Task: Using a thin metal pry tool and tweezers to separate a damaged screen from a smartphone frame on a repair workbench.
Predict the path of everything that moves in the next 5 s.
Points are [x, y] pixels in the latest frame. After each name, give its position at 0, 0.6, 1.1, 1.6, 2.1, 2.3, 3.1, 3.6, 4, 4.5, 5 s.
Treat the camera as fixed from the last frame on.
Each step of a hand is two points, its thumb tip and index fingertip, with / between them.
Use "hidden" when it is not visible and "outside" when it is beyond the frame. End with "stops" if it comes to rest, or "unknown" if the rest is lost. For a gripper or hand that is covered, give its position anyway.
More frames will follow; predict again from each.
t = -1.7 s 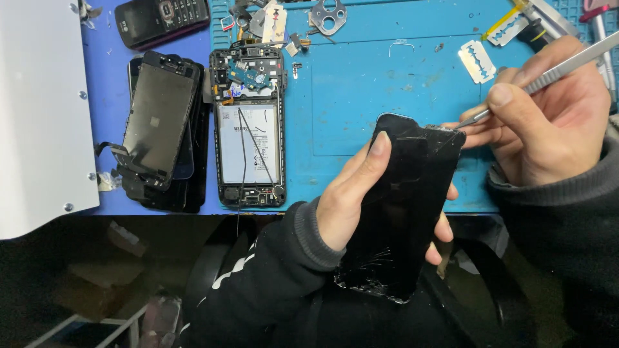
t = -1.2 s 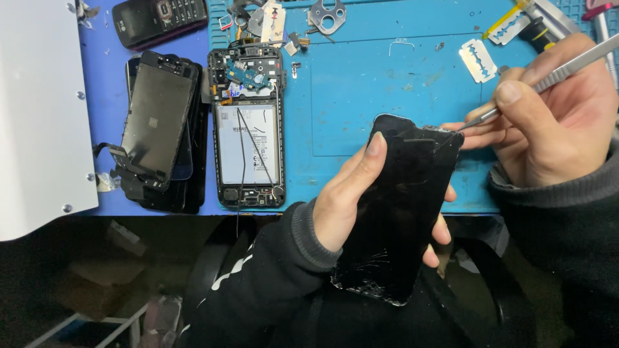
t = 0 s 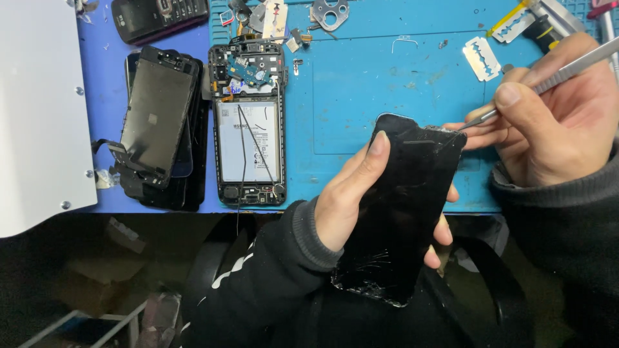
right hand: [509, 83]/[528, 72] [510, 86]/[528, 77] [505, 87]/[519, 93] [509, 83]/[526, 85] [507, 83]/[521, 81] [506, 81]/[521, 82] [508, 85]/[526, 76] [511, 80]/[521, 76] [505, 81]/[524, 74] [502, 86]/[520, 79] [504, 88]/[519, 75]

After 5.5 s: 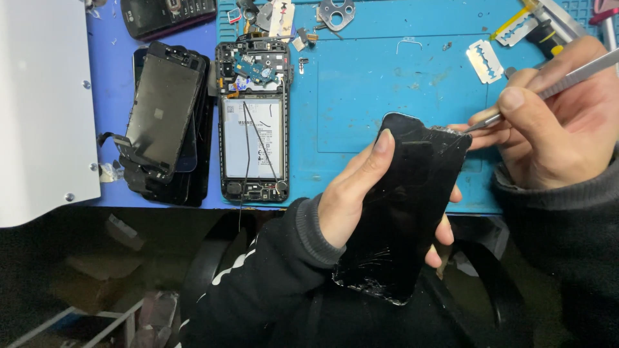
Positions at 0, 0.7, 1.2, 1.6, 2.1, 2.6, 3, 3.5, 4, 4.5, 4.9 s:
left hand: [381, 127]/[451, 144] [383, 127]/[454, 149] [384, 128]/[452, 160] [381, 124]/[451, 153] [387, 126]/[449, 165] [380, 124]/[450, 148] [384, 128]/[451, 157] [383, 125]/[452, 151] stops
right hand: [515, 90]/[535, 80] [520, 90]/[538, 83] [513, 91]/[531, 78] [518, 88]/[538, 79] [506, 96]/[525, 89] [516, 87]/[538, 79] [504, 92]/[526, 87] [516, 84]/[541, 77] [509, 83]/[526, 88] [504, 87]/[525, 81] [503, 89]/[525, 83]

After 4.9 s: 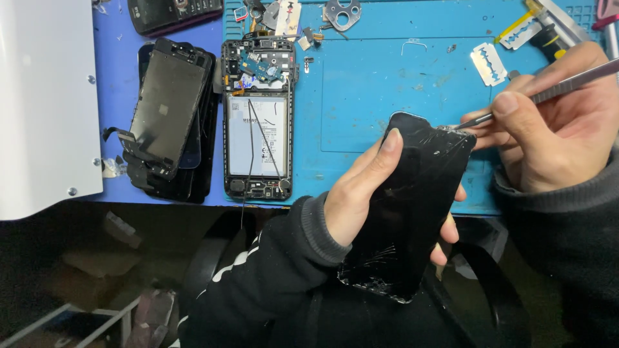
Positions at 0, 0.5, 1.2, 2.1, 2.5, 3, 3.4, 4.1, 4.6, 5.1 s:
thin silver metal pry tool: [543, 95] [548, 96] [543, 97] [548, 94] [545, 96] [545, 93] [553, 85] [550, 84] [546, 87] [538, 88]
left hand: [389, 125]/[457, 150] [390, 125]/[457, 151] [388, 126]/[456, 153] [377, 118]/[448, 143] [379, 120]/[449, 149] [373, 118]/[445, 139] [372, 120]/[444, 141] [392, 127]/[453, 163] stops
right hand: [509, 91]/[531, 85] [512, 90]/[535, 89] [506, 94]/[528, 89] [496, 93]/[528, 93] [489, 101]/[520, 110] [503, 92]/[527, 92] [521, 89]/[539, 91] [523, 85]/[551, 68] [511, 83]/[534, 81] [503, 92]/[525, 88]

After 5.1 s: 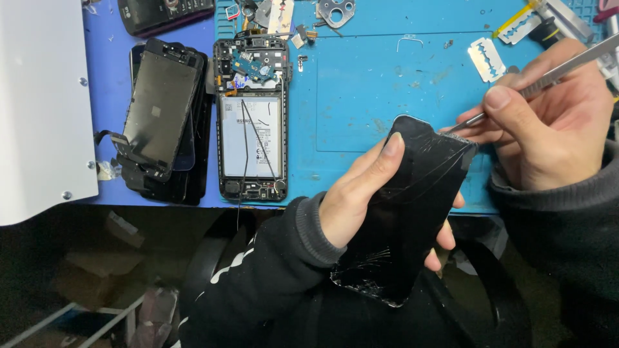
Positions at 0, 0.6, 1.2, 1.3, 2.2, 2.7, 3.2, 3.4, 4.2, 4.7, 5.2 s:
left hand: [391, 130]/[450, 166] [392, 130]/[453, 155] [390, 134]/[449, 165] [391, 132]/[449, 168] [392, 129]/[456, 146] [393, 131]/[454, 149] [389, 130]/[451, 163] [389, 130]/[454, 157] [383, 129]/[448, 158] [389, 128]/[454, 157] [386, 128]/[449, 163]
right hand: [500, 91]/[521, 86] [509, 85]/[524, 84] [500, 91]/[523, 85] [501, 91]/[525, 91] [504, 86]/[521, 87] [497, 91]/[517, 89] [508, 89]/[526, 94] [508, 85]/[520, 87] [504, 88]/[526, 99] [503, 86]/[522, 86] [505, 90]/[527, 102]

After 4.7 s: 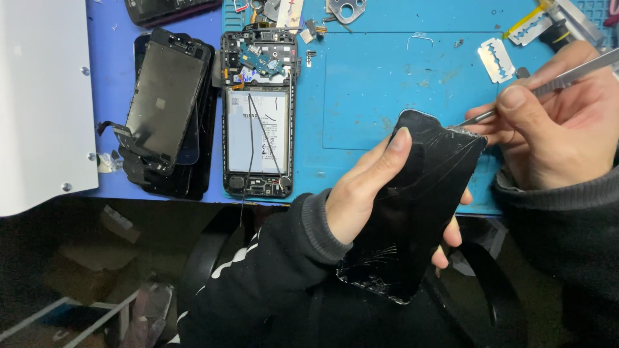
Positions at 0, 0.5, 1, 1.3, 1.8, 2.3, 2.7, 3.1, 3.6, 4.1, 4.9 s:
thin silver metal pry tool: [545, 87] [549, 89] [556, 111] [563, 112] [572, 114] [528, 164] [575, 112] [564, 70] [544, 85] [538, 89] [537, 89]
left hand: [397, 123]/[462, 155] [394, 123]/[457, 161] [391, 123]/[450, 169] [399, 126]/[458, 156] [393, 125]/[451, 169] [396, 125]/[453, 158] [391, 121]/[454, 156] [397, 123]/[454, 183] [400, 123]/[456, 182] [402, 129]/[452, 162] [400, 127]/[450, 185]
right hand: [511, 84]/[531, 84] [513, 88]/[535, 101] [567, 96]/[565, 90] [512, 168]/[527, 152] [616, 138]/[559, 126] [510, 178]/[510, 147] [615, 120]/[553, 124] [553, 76]/[555, 74] [516, 88]/[537, 80] [505, 92]/[531, 83] [513, 88]/[527, 87]

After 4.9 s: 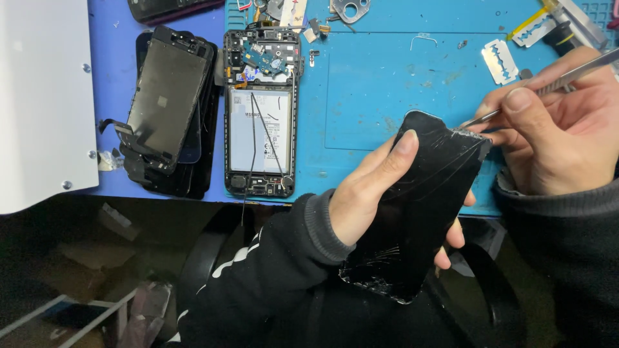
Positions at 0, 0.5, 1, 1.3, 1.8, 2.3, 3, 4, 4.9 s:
left hand: [405, 127]/[454, 186] [403, 129]/[457, 158] [404, 126]/[454, 187] [404, 127]/[462, 155] [404, 127]/[462, 157] [402, 127]/[459, 168] [408, 126]/[461, 164] [404, 123]/[463, 187] [405, 125]/[462, 163]
right hand: [520, 88]/[533, 87] [508, 92]/[525, 95] [518, 85]/[535, 89] [511, 88]/[528, 94] [509, 92]/[531, 101] [519, 85]/[536, 95] [512, 88]/[526, 99] [516, 89]/[536, 103] [517, 90]/[536, 97]

